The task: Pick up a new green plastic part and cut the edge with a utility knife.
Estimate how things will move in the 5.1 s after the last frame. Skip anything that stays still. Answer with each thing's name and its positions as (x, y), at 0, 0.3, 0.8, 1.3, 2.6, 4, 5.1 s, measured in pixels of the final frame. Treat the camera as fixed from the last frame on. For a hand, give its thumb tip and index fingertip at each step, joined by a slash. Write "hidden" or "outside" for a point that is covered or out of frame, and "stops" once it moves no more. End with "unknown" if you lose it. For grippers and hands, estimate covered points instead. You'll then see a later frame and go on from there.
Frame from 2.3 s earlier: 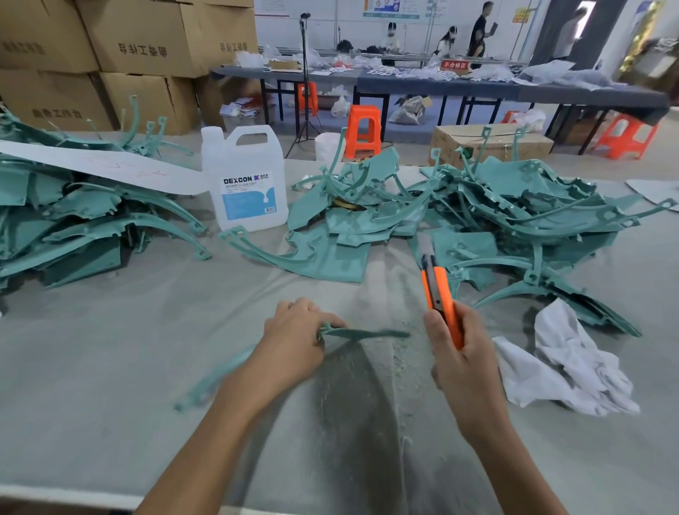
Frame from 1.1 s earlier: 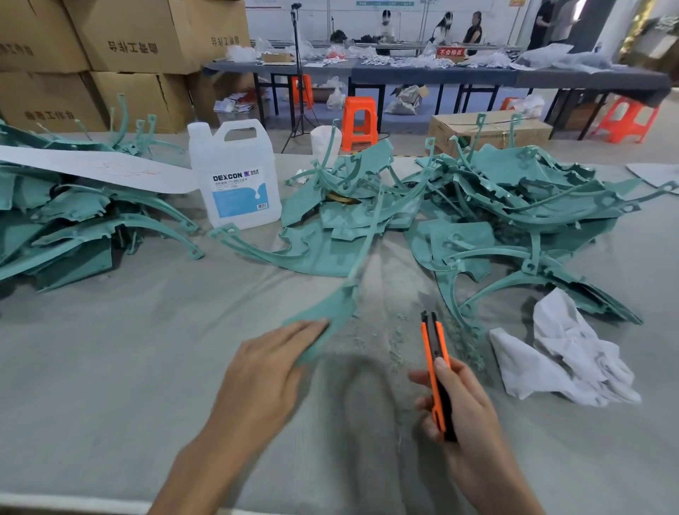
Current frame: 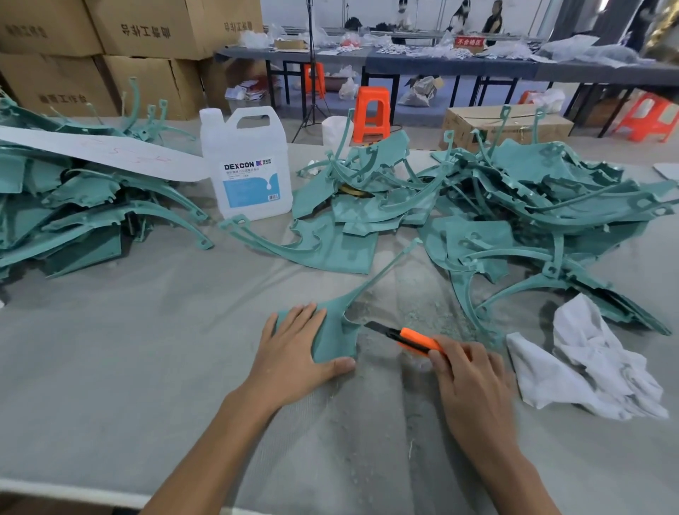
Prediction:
green plastic part with curved arm: (333, 327) (335, 332) (334, 335) (335, 334) (331, 334) (340, 342) (353, 350)
orange utility knife: (416, 340) (420, 338) (409, 349) (417, 342) (407, 348) (407, 352) (411, 361)
left hand: (354, 358)/(320, 303) (353, 364)/(324, 306) (352, 369)/(326, 309) (351, 360)/(324, 310) (352, 372)/(316, 306) (366, 374)/(320, 312) (382, 375)/(344, 323)
right hand: (435, 351)/(439, 347) (442, 353)/(443, 344) (433, 363)/(433, 351) (441, 358)/(439, 344) (430, 362)/(429, 347) (430, 370)/(430, 351) (415, 387)/(420, 366)

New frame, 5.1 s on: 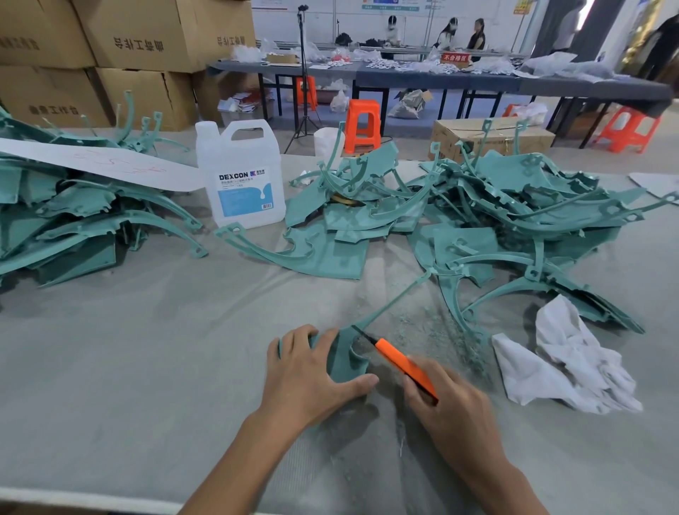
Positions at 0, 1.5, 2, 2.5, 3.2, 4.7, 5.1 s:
green plastic part with curved arm: (345, 353) (344, 352) (346, 396) (345, 401) (303, 423) (303, 430) (305, 422)
orange utility knife: (401, 362) (510, 270) (473, 351) (460, 320) (405, 330) (411, 326) (433, 320)
left hand: (373, 375)/(337, 326) (374, 374)/(325, 349) (358, 348)/(330, 328) (404, 280)/(406, 269) (357, 299)/(369, 312) (362, 302)/(367, 319) (376, 306)/(383, 293)
right hand: (405, 387)/(410, 366) (513, 284)/(522, 275) (473, 376)/(477, 362) (457, 341)/(464, 329) (405, 349)/(406, 330) (416, 337)/(414, 322) (432, 334)/(429, 319)

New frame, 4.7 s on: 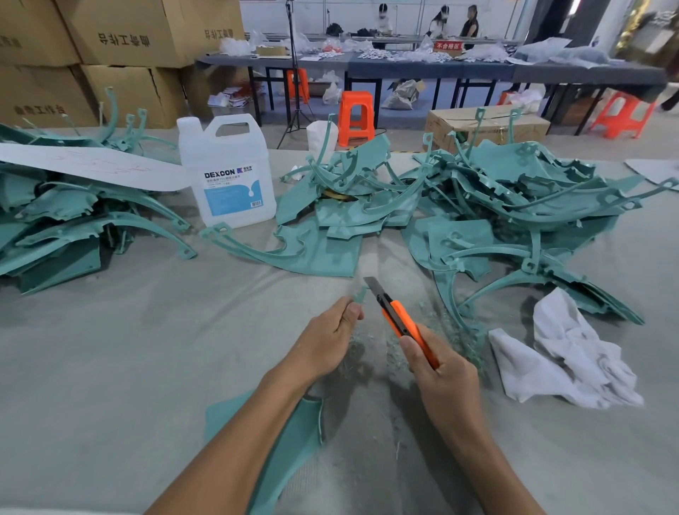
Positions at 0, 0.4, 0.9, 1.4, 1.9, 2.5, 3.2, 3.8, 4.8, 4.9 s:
green plastic part with curved arm: (297, 435) (298, 428) (301, 405) (282, 349) (321, 360) (254, 332) (335, 323) (334, 324) (331, 329) (325, 328)
orange utility knife: (405, 325) (428, 318) (429, 317) (426, 314) (426, 318) (429, 318) (410, 359) (406, 347) (443, 293) (418, 314)
left hand: (355, 301)/(361, 318) (370, 305)/(377, 291) (336, 333)/(327, 335) (313, 269)/(329, 264) (350, 408)/(320, 308) (257, 356)/(259, 311) (314, 348)/(319, 305) (315, 346)/(320, 303) (311, 353)/(315, 313) (310, 348)/(314, 310)
right hand: (410, 337)/(409, 320) (427, 333)/(424, 317) (433, 331)/(432, 320) (432, 331)/(432, 316) (430, 331)/(427, 319) (427, 333)/(428, 323) (413, 382)/(413, 369) (408, 361)/(418, 373) (442, 300)/(454, 328) (420, 325)/(424, 344)

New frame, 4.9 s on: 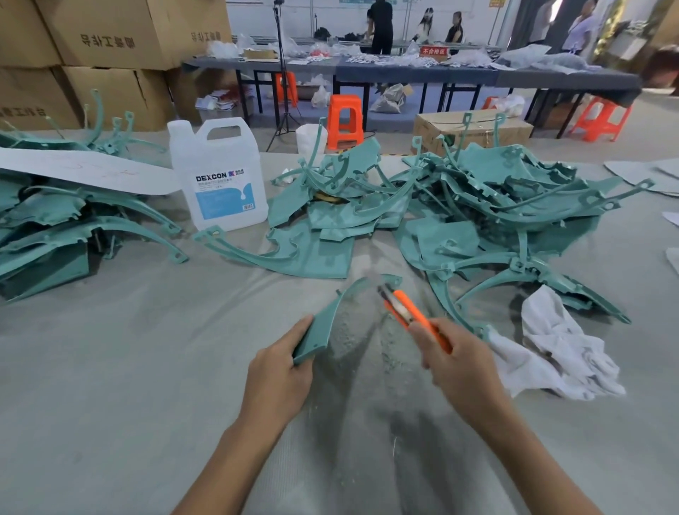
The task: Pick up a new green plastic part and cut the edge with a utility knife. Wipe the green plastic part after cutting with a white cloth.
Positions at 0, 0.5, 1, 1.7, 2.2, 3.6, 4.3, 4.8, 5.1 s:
green plastic part with curved arm: (319, 329) (304, 323) (315, 327) (317, 326) (314, 324) (297, 333) (328, 364) (322, 355) (282, 309)
orange utility knife: (411, 313) (364, 333) (418, 291) (406, 298) (410, 312) (466, 368) stops
white cloth: (559, 350) (559, 350) (559, 350) (559, 350) (559, 350) (557, 348) (445, 258) (350, 279) (328, 366)
left hand: (305, 349)/(309, 311) (300, 331)/(302, 318) (309, 338)/(308, 312) (311, 341)/(310, 314) (316, 345)/(317, 331) (296, 346)/(304, 331) (330, 411)/(353, 369) (335, 417)/(359, 366) (284, 335)/(306, 297)
right hand: (414, 323)/(417, 342) (372, 348)/(377, 364) (418, 293)/(430, 314) (403, 304)/(415, 327) (412, 329)/(411, 335) (550, 371)/(576, 339) (463, 281)/(450, 261) (356, 316)/(348, 282) (330, 385)/(316, 356)

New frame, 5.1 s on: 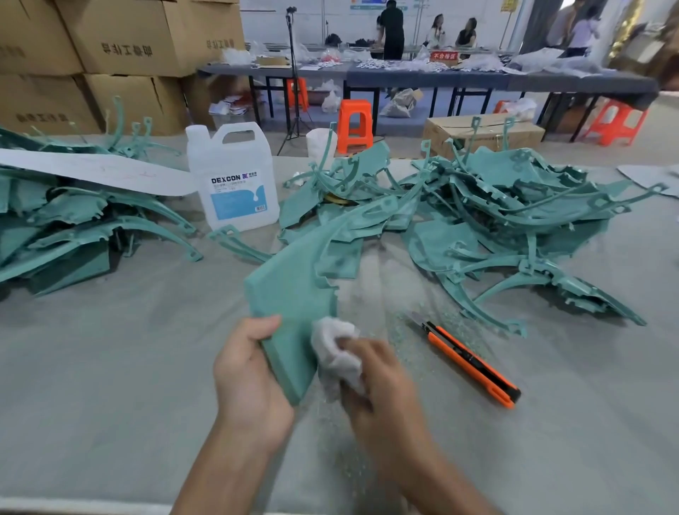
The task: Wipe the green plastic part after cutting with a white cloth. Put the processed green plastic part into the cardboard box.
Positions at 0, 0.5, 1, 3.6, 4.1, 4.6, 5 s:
green plastic part with curved arm: (294, 303) (351, 307) (356, 286) hidden hidden hidden hidden
orange utility knife: (471, 363) (471, 363) (471, 363) (471, 363) (471, 363) (471, 363) (460, 354)
white cloth: (337, 354) (421, 347) (337, 328) hidden (532, 336) (553, 335) (564, 352)
green plastic part with curved arm: (446, 241) (446, 241) (446, 241) (446, 241) (452, 229) (342, 281) (311, 329)
left hand: (296, 326)/(316, 293) (340, 321)/(323, 292) (316, 297)/(380, 329) unknown
right hand: (338, 378)/(325, 349) (396, 315)/(384, 307) (334, 374)/(318, 334) unknown

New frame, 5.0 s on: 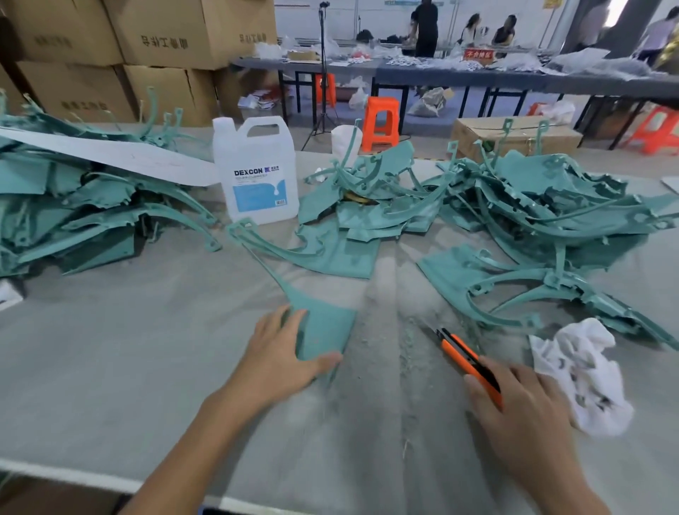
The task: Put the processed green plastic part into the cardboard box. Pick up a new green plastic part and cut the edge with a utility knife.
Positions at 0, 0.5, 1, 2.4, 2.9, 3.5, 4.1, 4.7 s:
orange utility knife: (472, 366) (476, 352) (494, 372) (409, 334) (446, 327) (405, 345) (406, 368) (401, 301)
green plastic part with curved arm: (320, 327) (314, 305) (348, 332) (344, 306) (391, 376) (346, 366) (331, 362) (283, 377)
left hand: (339, 354)/(306, 310) (291, 332)/(305, 300) (342, 342)/(350, 309) (347, 322)/(353, 348) (371, 438)/(396, 361) (336, 382)/(353, 347) (320, 364)/(330, 379) (257, 373)/(276, 361)
right hand: (477, 385)/(486, 364) (490, 366)/(488, 355) (487, 391)/(496, 391) (413, 364)/(403, 380) (425, 327)/(420, 343) (401, 363)/(396, 381) (409, 390)/(408, 393) (401, 305)/(411, 316)

